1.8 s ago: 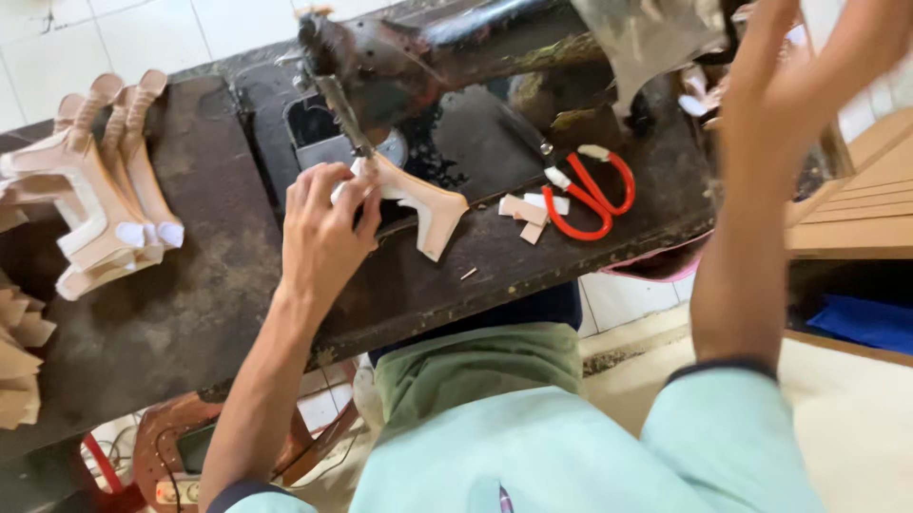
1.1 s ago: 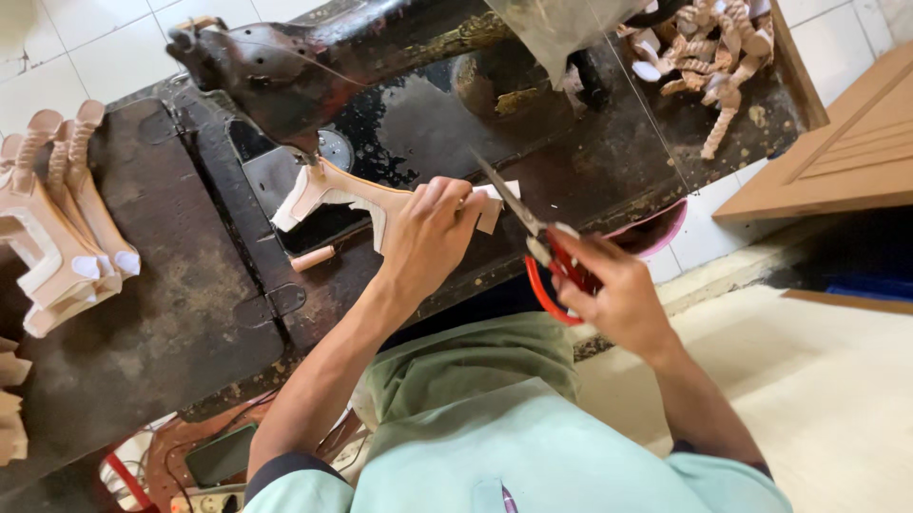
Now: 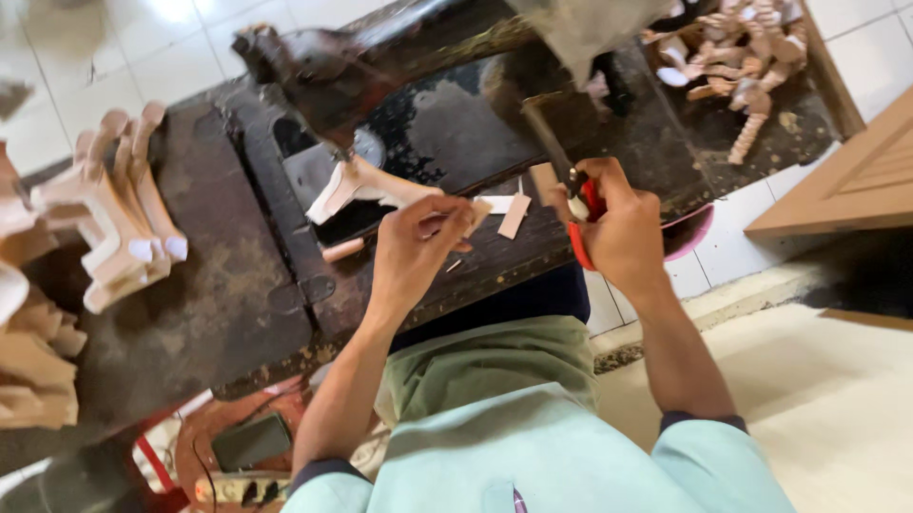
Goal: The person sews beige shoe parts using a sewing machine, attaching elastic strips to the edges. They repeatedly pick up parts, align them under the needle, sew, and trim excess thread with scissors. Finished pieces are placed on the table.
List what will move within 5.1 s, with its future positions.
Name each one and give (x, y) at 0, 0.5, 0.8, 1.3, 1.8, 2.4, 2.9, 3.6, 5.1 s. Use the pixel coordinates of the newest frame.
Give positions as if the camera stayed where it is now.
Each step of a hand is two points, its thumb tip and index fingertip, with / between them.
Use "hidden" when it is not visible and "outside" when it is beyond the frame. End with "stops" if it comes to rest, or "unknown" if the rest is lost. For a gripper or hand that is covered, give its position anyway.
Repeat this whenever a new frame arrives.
red-handled scissors: (572, 192) (514, 292) (514, 299) (523, 300) (553, 226) (577, 214) (540, 284) (526, 286) (529, 296)
small tan strip: (475, 214) (443, 222) (436, 235) (442, 236) (470, 250) (498, 230) (446, 222) (445, 223) (472, 206)
left hand: (463, 212)/(471, 205) (433, 235)/(442, 205) (425, 245)/(433, 212) (432, 245)/(440, 215) (477, 279)/(467, 226) (483, 256)/(478, 234) (437, 227)/(443, 205) (438, 229)/(443, 202) (448, 228)/(451, 227)
right hand: (552, 191)/(580, 172) (508, 320)/(506, 299) (499, 326)/(505, 297) (505, 323)/(515, 299) (512, 237)/(523, 221) (531, 225)/(543, 208) (529, 306)/(521, 280) (505, 304)/(507, 281) (510, 309)/(509, 292)

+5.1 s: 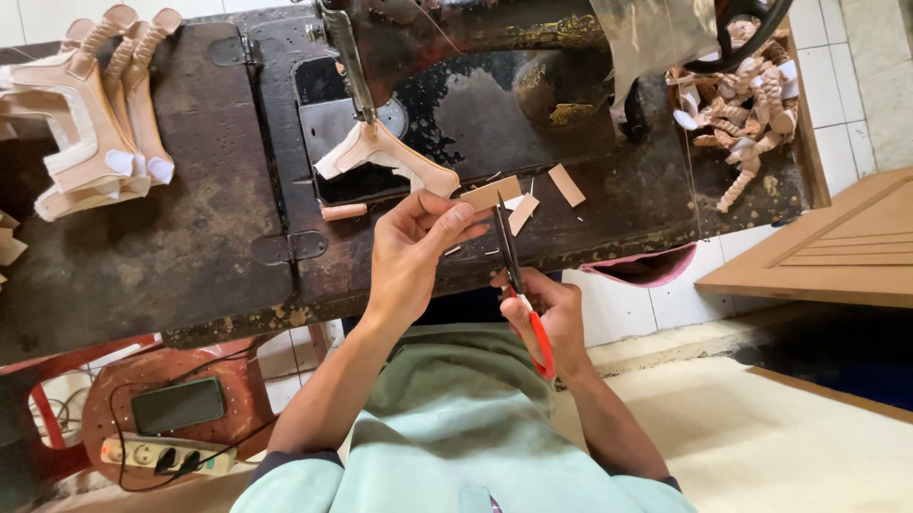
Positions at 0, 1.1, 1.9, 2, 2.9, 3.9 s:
red-handled scissors: (519, 296) (532, 298) (553, 162) (551, 147) stops
small tan strip: (491, 194) (500, 203) (480, 205) (477, 203) (378, 138) (368, 134)
left hand: (462, 211)/(463, 211) (475, 213)/(478, 219) (464, 220)/(474, 218) (461, 218)/(471, 216) (363, 170)/(359, 144) (358, 173)/(359, 154)
right hand: (503, 304)/(499, 290) (510, 300)/(515, 306) (563, 185)/(577, 160) (530, 205)/(538, 177) (395, 133)/(393, 135) (378, 125)/(403, 131)

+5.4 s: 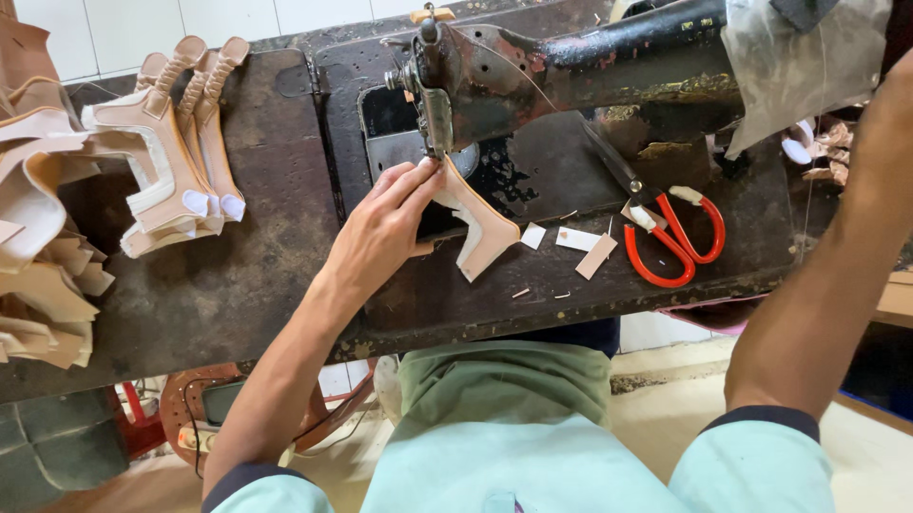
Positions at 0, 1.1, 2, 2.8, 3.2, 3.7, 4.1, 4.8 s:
beige shoe upper with braided strap: (465, 204) (467, 198) (473, 174) (452, 173) (451, 174) (456, 170) stops
left hand: (424, 246)/(436, 173) (425, 248)/(435, 166) (425, 239)/(435, 163) (461, 205)/(449, 197) (421, 170)/(411, 152) (423, 162)/(410, 152) (423, 162)/(406, 161) (421, 159)/(407, 164)
right hand: (812, 57)/(826, 43) (537, 180)/(537, 152) unknown

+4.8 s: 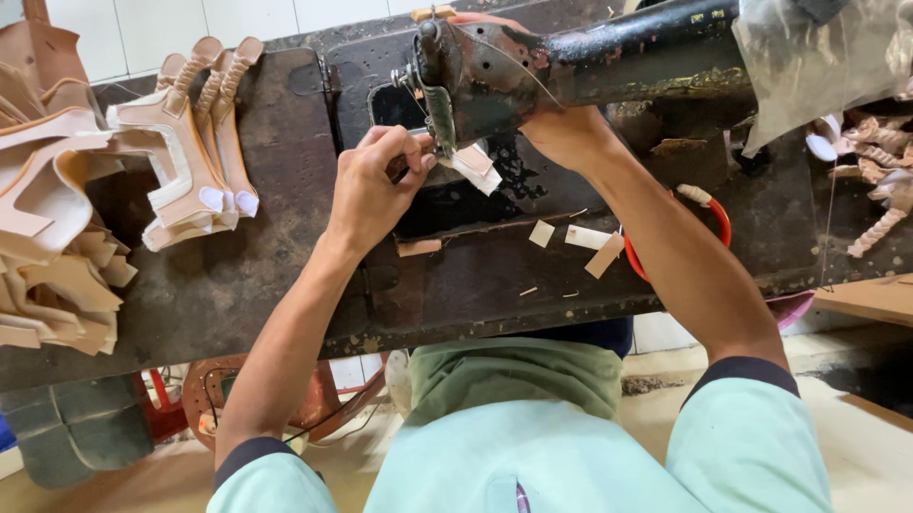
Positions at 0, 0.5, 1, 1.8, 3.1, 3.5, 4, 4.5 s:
beige shoe upper with braided strap: (468, 162) (468, 160) (399, 125) (400, 117) (399, 115) (398, 113) (419, 153) (421, 152)
left hand: (429, 156)/(415, 161) (433, 175)/(423, 157) (452, 209)/(457, 179) (445, 204)/(450, 175) (452, 190)/(454, 167) (454, 198)/(436, 161) (426, 189)/(439, 164) (430, 193)/(443, 159)
right hand: (506, 99)/(507, 85) (486, 108)/(480, 7) (476, 117)/(475, 65) (475, 103)/(471, 75) (466, 91)/(469, 69) (465, 91)/(466, 59) (486, 80)/(479, 14) (487, 162)/(484, 144)

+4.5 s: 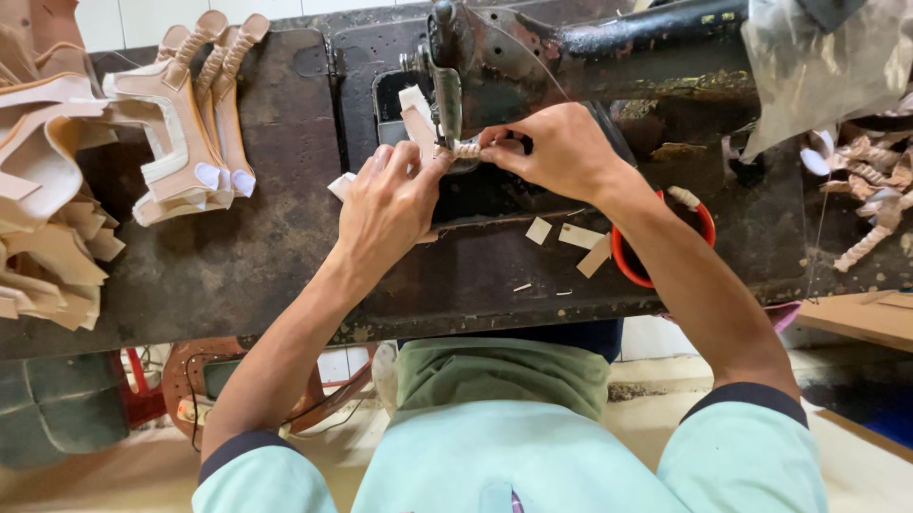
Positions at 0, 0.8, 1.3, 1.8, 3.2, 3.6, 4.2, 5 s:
beige shoe upper with braided strap: (422, 143) (420, 153) (420, 154) (416, 158) (483, 172) (477, 165) (479, 163) (404, 214)
left hand: (429, 184)/(444, 151) (422, 158)/(423, 137) (421, 156)/(424, 140) (418, 159)/(423, 140) (445, 161)/(423, 143) (438, 158)/(411, 133) (434, 166)/(414, 173) (364, 225)/(343, 197)
right hand: (488, 157)/(485, 139) (489, 149)/(486, 132) (489, 144)/(490, 128) (487, 144)/(490, 127) (863, 77)/(858, 64) (905, 22)/(896, 17) (576, 106)/(572, 111) unknown

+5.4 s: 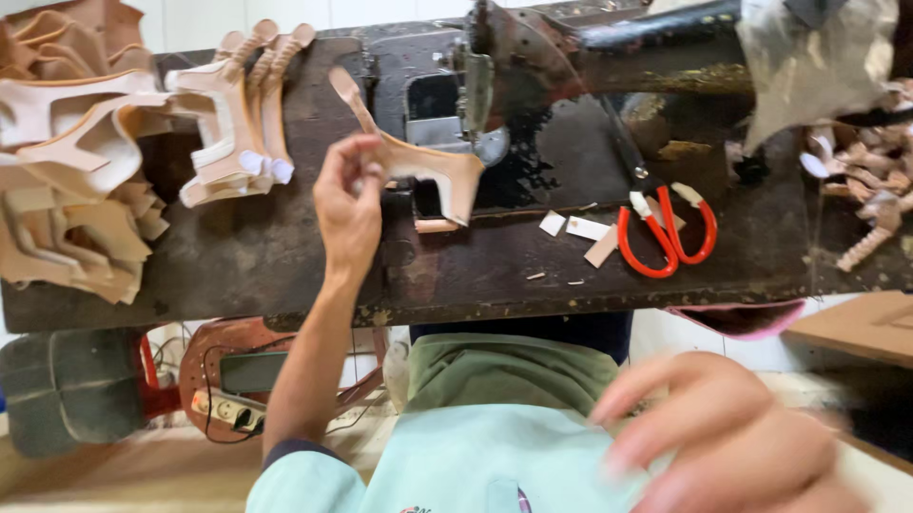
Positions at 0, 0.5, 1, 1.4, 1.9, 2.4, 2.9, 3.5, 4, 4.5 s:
beige shoe upper with braided strap: (418, 161) (398, 143) (400, 145) (404, 142) (403, 140) (411, 121) (417, 98) (435, 76) (402, 106) (456, 172)
white velcro tab: hidden (545, 179) (496, 155) (480, 156) (477, 156) (478, 144) (473, 146) (471, 143) (470, 141) hidden
left hand: (378, 164)/(373, 140) (471, 178)/(465, 153) (474, 189)/(463, 155) (473, 188)/(463, 169) (469, 190)/(468, 161) (462, 182)/(478, 142) (455, 171)/(465, 148) (440, 164)/(448, 151) (455, 176)/(458, 152) (448, 203)/(461, 152)
right hand: (791, 464)/(720, 455) (570, 183)/(570, 166) (510, 150)/(506, 145) (495, 150)/(499, 146) (488, 148)/(497, 142) (895, 46)/(908, 52) (617, 117)/(630, 101) (491, 32)/outside (515, 98)/(509, 34) (512, 106)/(514, 39)

